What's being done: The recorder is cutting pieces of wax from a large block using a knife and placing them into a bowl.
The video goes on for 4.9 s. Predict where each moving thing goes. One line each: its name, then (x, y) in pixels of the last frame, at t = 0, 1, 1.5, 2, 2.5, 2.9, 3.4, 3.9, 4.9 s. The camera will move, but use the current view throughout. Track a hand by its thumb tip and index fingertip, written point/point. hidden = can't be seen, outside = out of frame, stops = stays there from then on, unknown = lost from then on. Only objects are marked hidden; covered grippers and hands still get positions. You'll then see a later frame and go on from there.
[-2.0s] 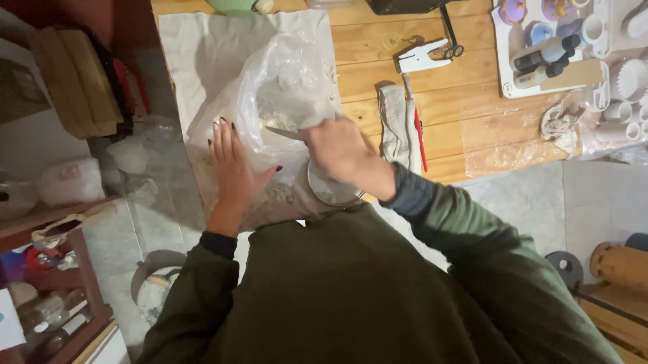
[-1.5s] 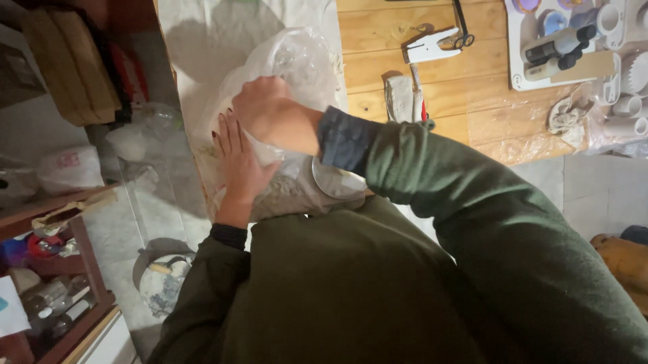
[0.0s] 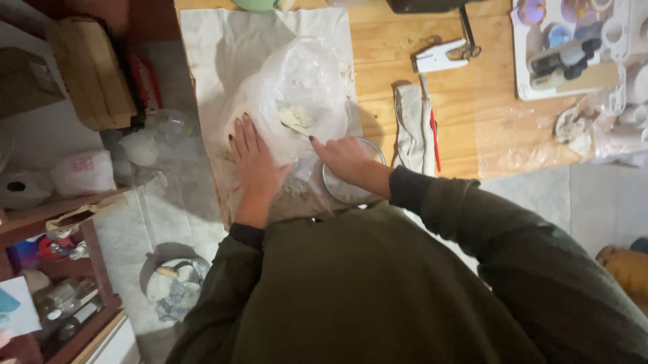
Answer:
metal knife: (306, 134) (342, 111) (344, 121) (347, 119) (350, 126) (353, 123) (347, 115) (354, 103) hidden
plastic bag with wax block: (287, 111) (287, 111) (287, 111) (287, 111) (287, 111) (287, 111) (287, 111) (287, 111) (291, 94)
white wax piece: (294, 119) (301, 112) (305, 109) (314, 111) outside outside outside hidden hidden
left hand: (292, 164)/(250, 119) (316, 119)/(316, 107) (291, 101)/(290, 103) (297, 110)/(295, 111) outside outside outside (325, 151)/(322, 130) (276, 139)/(254, 105)
right hand: (330, 155)/(314, 136) (363, 131)/(349, 112) (363, 139)/(352, 120) (363, 131)/(355, 120) (364, 138)/(359, 129) (368, 138)/(362, 128) (366, 133)/(358, 122) (376, 125)/(361, 108) (326, 129)/(324, 129)

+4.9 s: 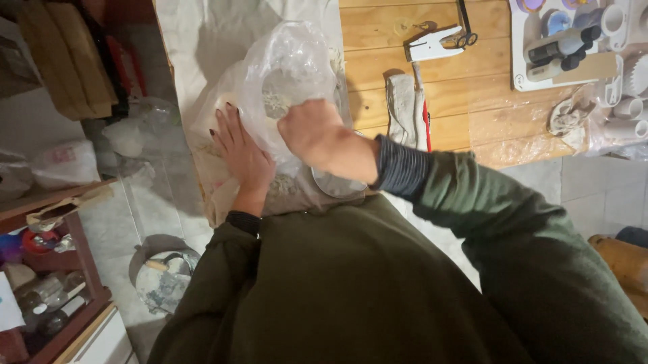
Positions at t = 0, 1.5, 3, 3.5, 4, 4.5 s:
metal knife: hidden (346, 100) (290, 139) (310, 151) (335, 135) (339, 135)
plastic bag with wax block: (273, 96) (275, 114) (270, 116) (270, 114) (274, 107) (274, 107)
small white wax piece: hidden (288, 132) (288, 132) (288, 132) (294, 128) (305, 123)
left hand: (259, 144)/(234, 109) (299, 171)/(305, 153) (278, 156)/(279, 153) (285, 167)/(280, 159) (290, 132)/(288, 124) (310, 135)/(292, 110)
right hand: (308, 137)/(306, 136) (369, 110)/(354, 102) (308, 157)/(310, 153) (334, 170)/(320, 150) (354, 155)/(344, 137) (357, 148)/(351, 141)

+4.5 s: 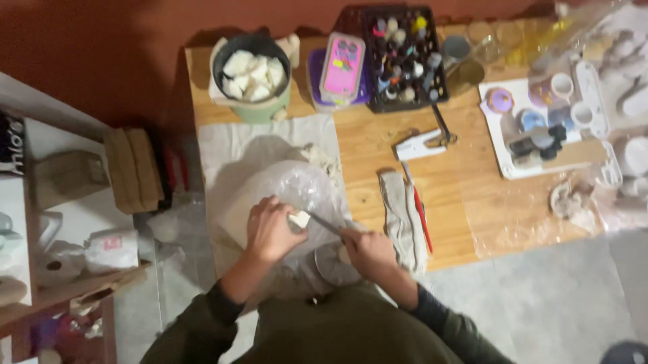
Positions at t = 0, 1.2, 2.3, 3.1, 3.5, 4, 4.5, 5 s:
metal knife: (330, 226) (321, 188) hidden hidden (281, 205) (313, 204) (314, 208) (318, 207)
plastic bag with wax block: (278, 205) (286, 201) (280, 229) (282, 205) stops
left hand: (304, 228)/(289, 208) (274, 210)/(261, 208) (258, 216)/(256, 198) (260, 222)/(254, 196) (263, 223)/(257, 196) (286, 207)/(267, 190) (282, 215)/(276, 205) (279, 213)/(272, 213)
right hand: (346, 237)/(341, 231) (333, 202)/(323, 190) (238, 200)/(238, 196) (273, 214)/(274, 212) (305, 213)/(293, 204) (325, 213)/(321, 209) (329, 218)/(323, 211) (333, 218)/(327, 209)

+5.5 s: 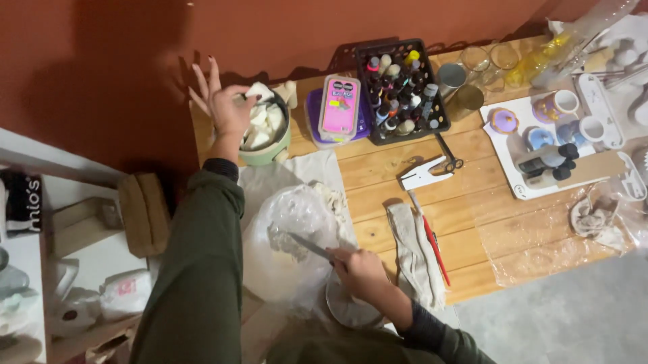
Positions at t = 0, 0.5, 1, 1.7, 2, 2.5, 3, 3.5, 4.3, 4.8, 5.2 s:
metal knife: (317, 250) (316, 251) (319, 249) (301, 278) (280, 262) (278, 259) (277, 256) (288, 266) (292, 266) stops
plastic bag with wax block: (289, 246) (289, 246) (289, 246) (289, 246) (264, 248) (268, 244) (264, 246) (266, 250) stops
left hand: (254, 100)/(248, 98) (248, 118)/(251, 108) (232, 199)/(235, 175) (278, 289)/(262, 265) (284, 284)/(255, 254) stops
right hand: (334, 262)/(328, 252) (336, 261)/(329, 254) (339, 261)/(331, 252) (325, 288)/(313, 281) (303, 269)/(299, 267) (270, 258)/(271, 256) (299, 266)/(297, 261) (311, 289)/(302, 272) (318, 299)/(307, 275) stops

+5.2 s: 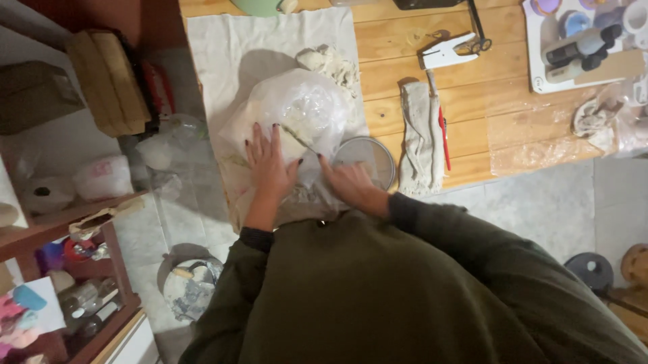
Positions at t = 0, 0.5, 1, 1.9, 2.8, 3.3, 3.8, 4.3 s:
metal knife: (309, 148) (319, 148) (350, 132) (349, 140) (355, 137) (346, 136) stops
plastic bag with wax block: (288, 119) (288, 121) (307, 111) stops
white wax piece: hidden hidden (301, 123) (319, 104) hidden hidden hidden hidden
left hand: (300, 161)/(274, 126) (303, 159)/(277, 121) (295, 125)/(293, 113) (313, 114)/(312, 103) (296, 93)/(299, 87) (320, 137)/(320, 113) (308, 149)/(314, 120) (314, 155)/(322, 125)
right hand: (335, 181)/(324, 156) (348, 174)/(332, 154) (365, 149)/(355, 132) (362, 158)/(356, 142) (365, 155)/(360, 138) (361, 150)/(355, 135) (366, 162)/(356, 151) (364, 162)/(357, 148)

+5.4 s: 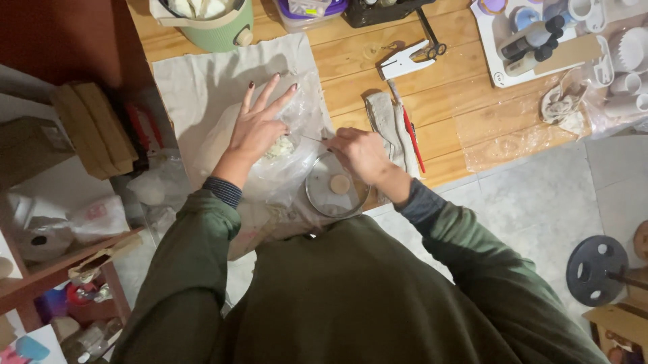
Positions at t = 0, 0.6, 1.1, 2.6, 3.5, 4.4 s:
metal knife: (322, 142) (348, 122) (318, 113) (303, 98) stops
plastic bag with wax block: (268, 147) (276, 144) (254, 138) (258, 139) (245, 163) (239, 161)
left hand: (286, 134)/(279, 136) (258, 131)/(254, 137) (216, 206)/(206, 189) (247, 198)/(245, 195) (236, 168)/(249, 149) (205, 183)/(223, 173)
right hand: (336, 151)/(327, 144) (361, 140)/(362, 134) (314, 113)/(315, 105) (313, 163)/(294, 137) (293, 210)/(305, 197) (283, 175)/(294, 173)

